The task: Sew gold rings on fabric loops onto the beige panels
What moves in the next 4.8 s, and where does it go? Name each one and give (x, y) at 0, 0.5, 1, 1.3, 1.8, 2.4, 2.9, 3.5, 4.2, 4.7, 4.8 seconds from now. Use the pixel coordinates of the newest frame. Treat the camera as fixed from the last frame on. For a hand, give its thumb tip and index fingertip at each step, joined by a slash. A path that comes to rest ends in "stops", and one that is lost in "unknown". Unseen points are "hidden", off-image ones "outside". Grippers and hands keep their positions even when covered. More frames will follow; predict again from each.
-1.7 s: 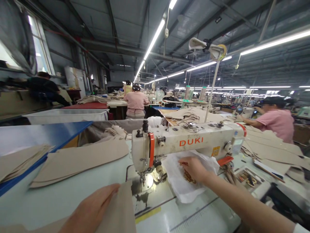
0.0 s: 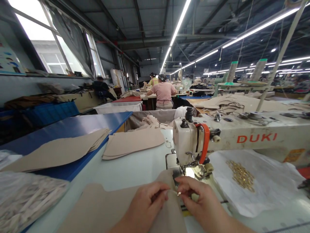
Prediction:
beige fabric panel: (116, 208) (116, 208) (116, 208) (116, 208) (116, 208) (116, 208) (116, 208) (118, 209) (121, 225) (124, 227) (124, 226)
small beige fabric loop: (173, 191) (172, 194) (172, 198) (169, 198) (170, 203) (172, 194) (173, 196) (175, 193) (177, 189) (177, 188) (179, 186)
gold ring: (179, 193) (178, 195) (176, 197) (173, 198) (173, 202) (170, 195) (171, 195) (172, 192) hidden hidden hidden
left hand: (167, 193)/(173, 194) (169, 195)/(171, 199) (173, 199)/(169, 200) (169, 186)/(169, 195) (173, 204)/(169, 200) (168, 201)/(165, 200) (171, 198)/(168, 199) (162, 185)/(166, 180) (172, 193)/(176, 198) stops
right hand: (183, 197)/(173, 183) (176, 201)/(178, 199) (176, 198)/(178, 197) (173, 198)/(174, 198) (171, 202)/(173, 199) (179, 198)/(178, 203) (176, 199)/(177, 196) (180, 195)/(180, 199) unknown

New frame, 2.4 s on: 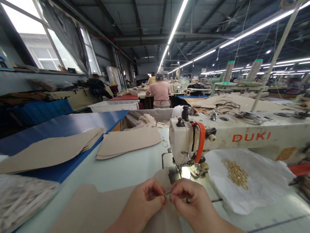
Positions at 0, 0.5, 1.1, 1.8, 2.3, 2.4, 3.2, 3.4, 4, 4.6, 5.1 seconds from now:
beige fabric panel: (112, 208) (112, 208) (111, 211) (114, 227) (117, 229) (117, 228) (119, 225) (119, 224) (120, 221) (121, 220) (118, 224)
small beige fabric loop: (168, 194) (168, 196) (171, 192) (173, 188) (173, 187) (175, 185) (175, 190) (175, 189) (175, 188) (175, 188) hidden
left hand: (163, 201)/(160, 200) (167, 198)/(163, 199) (158, 185)/(162, 180) (167, 193)/(172, 198) (169, 192)/(174, 200) (168, 192)/(174, 198) (171, 192)/(175, 200) (170, 192)/(174, 200) (172, 189)/(175, 197) (172, 190)/(176, 197) (170, 196)/(178, 195)
right hand: (175, 198)/(174, 203) (172, 198)/(173, 196) (176, 195)/(175, 199) unknown

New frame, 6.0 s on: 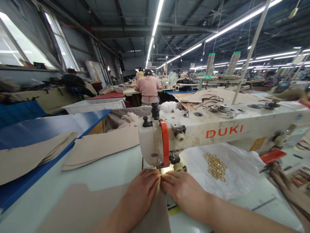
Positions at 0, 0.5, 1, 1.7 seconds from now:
beige fabric panel: (109, 207) (110, 203) (104, 215) (107, 198)
left hand: (158, 179)/(164, 180) (158, 178)/(164, 178) (155, 184)/(163, 177) (154, 188)/(161, 179)
right hand: (164, 194)/(162, 190) (164, 191)/(162, 188) (163, 201)/(162, 198) (161, 199)/(164, 198)

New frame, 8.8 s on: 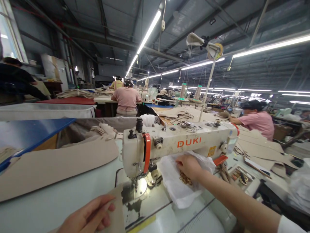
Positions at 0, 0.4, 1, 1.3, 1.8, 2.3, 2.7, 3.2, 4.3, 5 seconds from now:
small beige fabric loop: hidden hidden (118, 223) (117, 219) (118, 220) (116, 224) (114, 224) outside (116, 223) (114, 222)
gold ring: hidden (169, 178) (120, 221) (120, 215) (121, 214) (119, 223) (119, 222) outside (114, 221) (112, 222)
right hand: (179, 164)/(178, 168) (169, 185)/(169, 181) (114, 225)/(125, 219) (114, 224)/(120, 222) (125, 217)/(120, 222) (120, 226)/(122, 225) (118, 224)/(123, 219) outside (123, 220)/(124, 229) (118, 224)/(118, 225)

